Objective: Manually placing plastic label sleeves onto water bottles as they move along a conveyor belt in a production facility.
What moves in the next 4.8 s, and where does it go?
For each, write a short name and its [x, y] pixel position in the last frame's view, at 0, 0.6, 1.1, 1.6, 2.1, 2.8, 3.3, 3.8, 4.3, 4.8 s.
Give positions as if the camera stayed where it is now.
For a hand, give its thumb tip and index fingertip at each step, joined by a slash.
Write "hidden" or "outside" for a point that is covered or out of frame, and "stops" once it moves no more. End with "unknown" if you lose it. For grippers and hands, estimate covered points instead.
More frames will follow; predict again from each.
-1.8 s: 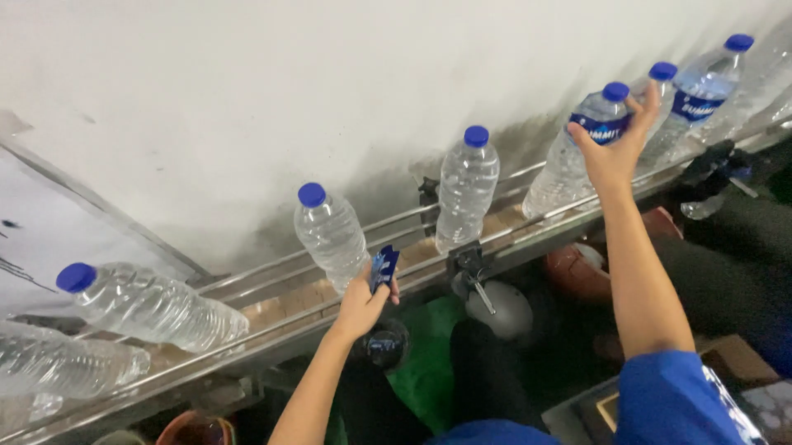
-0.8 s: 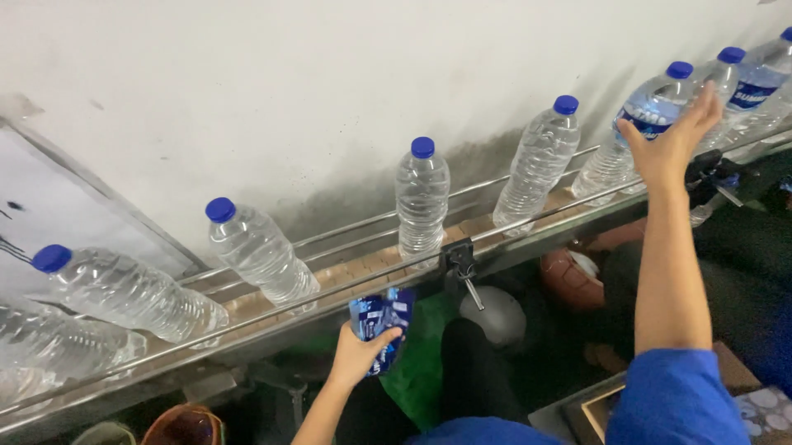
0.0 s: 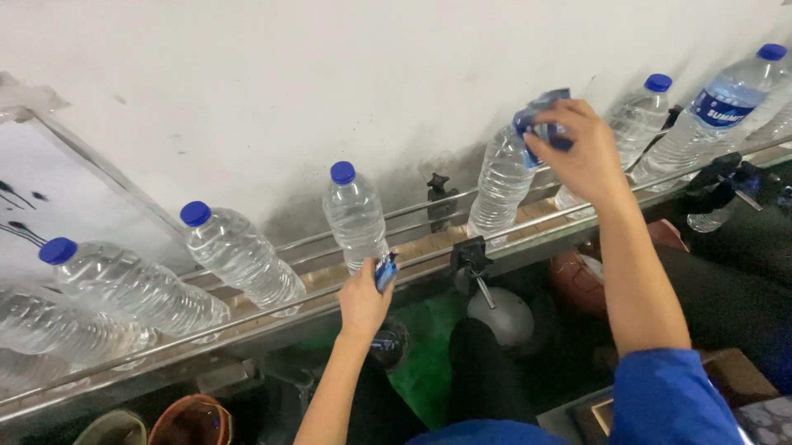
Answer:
stack of blue label sleeves: [386, 271] [381, 277] [379, 305] [400, 336] [417, 338] [377, 329] [409, 339] [407, 356] [416, 348] [426, 350]
blue label sleeve: [541, 124] [557, 140] [605, 131] [682, 86] [682, 86] [682, 86] [682, 86] [682, 86] [682, 86] hidden
blue label sleeve: hidden hidden hidden hidden [466, 241] [506, 123] [549, 117] [580, 131] [787, 56] [787, 56]
blue label sleeve: hidden hidden hidden hidden hidden hidden hidden hidden [450, 310] [540, 93]
left hand: [394, 278]/[378, 266] [385, 282]/[379, 266] [386, 316]/[393, 305] [420, 332]/[411, 327] [434, 341]/[432, 352] [396, 328]/[390, 346] [428, 337]/[427, 351] [427, 348]/[424, 333] [423, 315]/[432, 317] [447, 336]/[446, 354]
right hand: [524, 144]/[533, 123] [549, 157]/[587, 131] [574, 148]/[616, 120] [538, 239]/[549, 204] [485, 277]/[482, 264] [510, 128]/[516, 110] [536, 128]/[574, 81] [556, 156]/[608, 111] [459, 321]/[457, 315] [510, 120]/[516, 97]

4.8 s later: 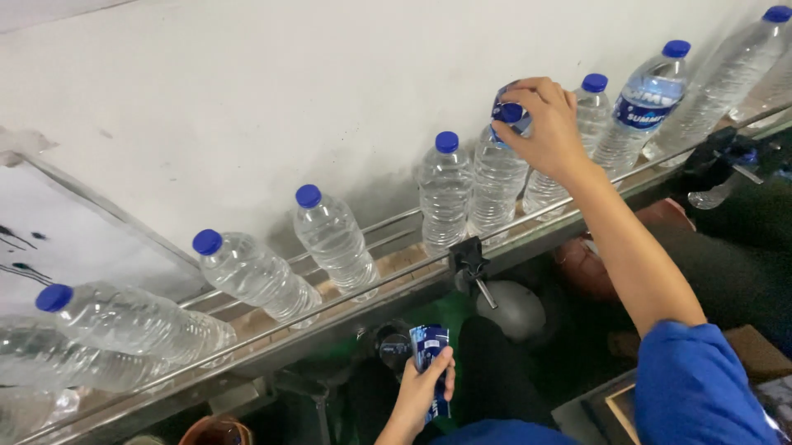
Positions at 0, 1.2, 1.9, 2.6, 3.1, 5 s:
stack of blue label sleeves: [431, 363] [427, 376] [424, 373] [426, 382] [423, 376] [460, 422]
blue label sleeve: [511, 111] [631, 113] [631, 113] [631, 113] [631, 113] hidden
blue label sleeve: hidden hidden [538, 114] [571, 122] [605, 130] [605, 130]
left hand: [451, 347]/[452, 366] [446, 364]/[434, 357] [436, 350]/[447, 365] [443, 376]/[447, 377] [444, 369]/[441, 364] [478, 443]/[475, 438]
right hand: [495, 124]/[500, 100] [556, 187]/[624, 134] [527, 132]/[530, 122] [549, 137]/[602, 81] [569, 186]/[625, 147] [563, 150]/[607, 107]

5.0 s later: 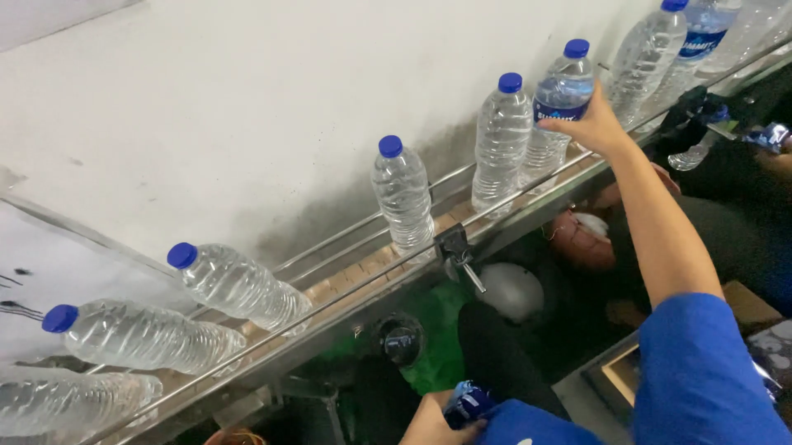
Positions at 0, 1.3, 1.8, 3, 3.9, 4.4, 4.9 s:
stack of blue label sleeves: [468, 404] [465, 356] [404, 370] [417, 342] [431, 374] [444, 369] [425, 367]
blue label sleeve: [561, 105] [683, 37] [683, 37] [683, 37] hidden hidden hidden
blue label sleeve: hidden [522, 207] [563, 73] [650, 31] [650, 31] [650, 31] hidden
blue label sleeve: hidden hidden hidden hidden [471, 103] [522, 113] [544, 75]
left hand: [487, 422]/[483, 418] [482, 361]/[474, 374] [411, 382]/[411, 385] [435, 325]/[429, 320] [451, 365]/[456, 372] [462, 363]/[464, 353] [435, 342]/[439, 339]
right hand: [540, 124]/[579, 75] [532, 245]/[524, 232] [535, 93]/[577, 34] [465, 299]/[453, 275] [476, 116]/[490, 72] [518, 123]/[535, 94] [439, 347]/[434, 320]

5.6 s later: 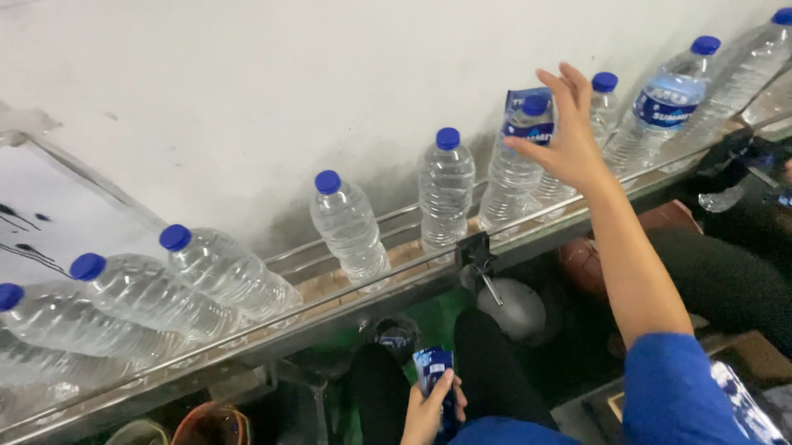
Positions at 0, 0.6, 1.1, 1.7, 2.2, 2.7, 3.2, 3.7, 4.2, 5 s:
blue label sleeve: [528, 117] [575, 135] [630, 124] [630, 124] hidden hidden hidden hidden hidden hidden
blue label sleeve: hidden hidden [431, 348] [521, 124] [564, 135] [583, 130] [617, 120] [689, 99] stops
blue label sleeve: hidden hidden hidden hidden hidden hidden [405, 374] [508, 124] [582, 111] outside
left hand: [451, 372]/[457, 384] [461, 380]/[465, 375] [447, 361]/[442, 352] [450, 365]/[463, 376] [447, 387]/[454, 377] [438, 384]/[442, 375] [434, 354]/[453, 362] [455, 369]/[464, 385] [448, 375]/[456, 361] [461, 364]/[473, 381]
right hand: [509, 141]/[537, 83] [547, 162]/[606, 104] [455, 362]/[448, 321] [511, 125]/[514, 108] [581, 147]/[562, 143] [549, 203]/[557, 206] [474, 348]/[458, 332] [519, 135]/[543, 78] [565, 116]/[638, 65] [520, 282]/[534, 278]

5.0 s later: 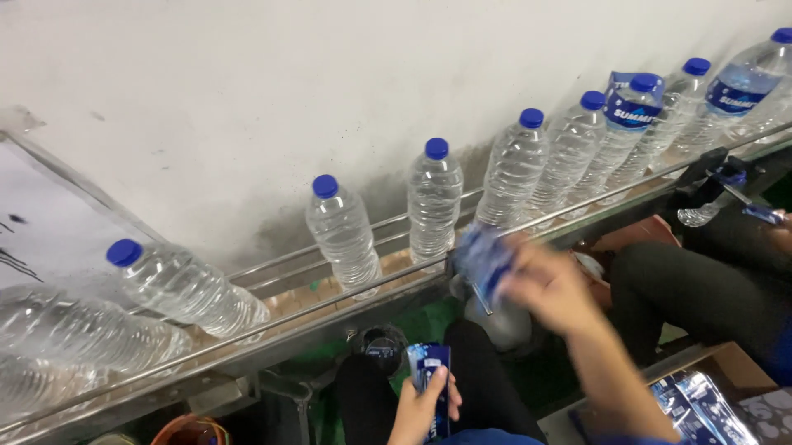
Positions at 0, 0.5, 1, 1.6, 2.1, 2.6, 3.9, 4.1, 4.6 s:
stack of blue label sleeves: [431, 381] [418, 385] [427, 387] [422, 379] [426, 389] [413, 386] [422, 381] [420, 383] [422, 391]
blue label sleeve: [483, 262] [585, 116] [616, 134] [709, 105] [709, 105] [709, 105] hidden hidden hidden
blue label sleeve: hidden hidden hidden [449, 342] [579, 118] [590, 128] [656, 116] stops
blue label sleeve: hidden hidden hidden hidden hidden hidden [503, 158] [493, 140] [534, 161]
left hand: [443, 364]/[454, 381] [439, 378]/[441, 401] [441, 392]/[447, 383] [428, 360]/[434, 362] [432, 363]/[452, 375] [426, 374]/[435, 376] [433, 363]/[445, 378] [432, 364]/[445, 378] [437, 384]/[444, 384]
right hand: [500, 285]/[513, 281] [551, 130]/[607, 78] [572, 155]/[650, 102] [448, 375]/[455, 346] [554, 132]/[557, 122] [557, 146]/[638, 85] [503, 180]/[503, 156] [482, 147]/[503, 102] [515, 178]/[582, 117]

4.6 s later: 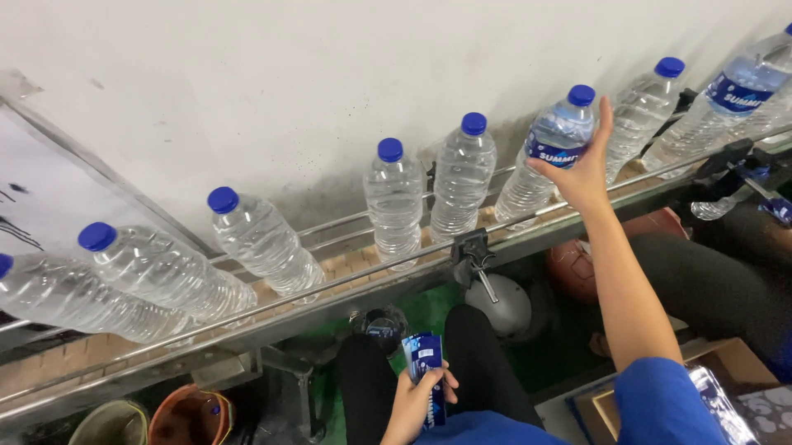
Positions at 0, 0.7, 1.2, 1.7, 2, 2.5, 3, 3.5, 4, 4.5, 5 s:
stack of blue label sleeves: [426, 372] [415, 367] [418, 370] [415, 354] [403, 348] [413, 340] [424, 357] [423, 349] [430, 368] [420, 372] [423, 377]
blue label sleeve: [557, 142] [707, 109] [707, 109] [707, 109] [707, 109] [707, 109] [707, 109] hidden hidden hidden hidden
blue label sleeve: hidden [427, 343] [467, 345] [458, 344] [446, 330] [475, 315] [683, 69] [735, 75] hidden hidden hidden
blue label sleeve: hidden hidden hidden hidden hidden hidden hidden [450, 324] [583, 97] [628, 97] [650, 114]
left hand: [441, 365]/[448, 366] [430, 345]/[435, 344] [427, 351]/[442, 354] [450, 357]/[447, 351] [426, 336]/[434, 349] [444, 347]/[442, 346] [444, 349]/[445, 343] [432, 324]/[443, 320] [439, 346]/[455, 358] [434, 368]/[443, 358] [444, 369]/[446, 368]
right hand: [530, 160]/[606, 96] [435, 367]/[433, 328] [461, 321]/[453, 310] [454, 335]/[450, 329] [459, 319]/[460, 320] [497, 332]/[490, 325] [682, 37]/outside [467, 325]/[466, 317] [571, 92]/[587, 70] [602, 109]/[689, 67] [619, 142]/[707, 102]

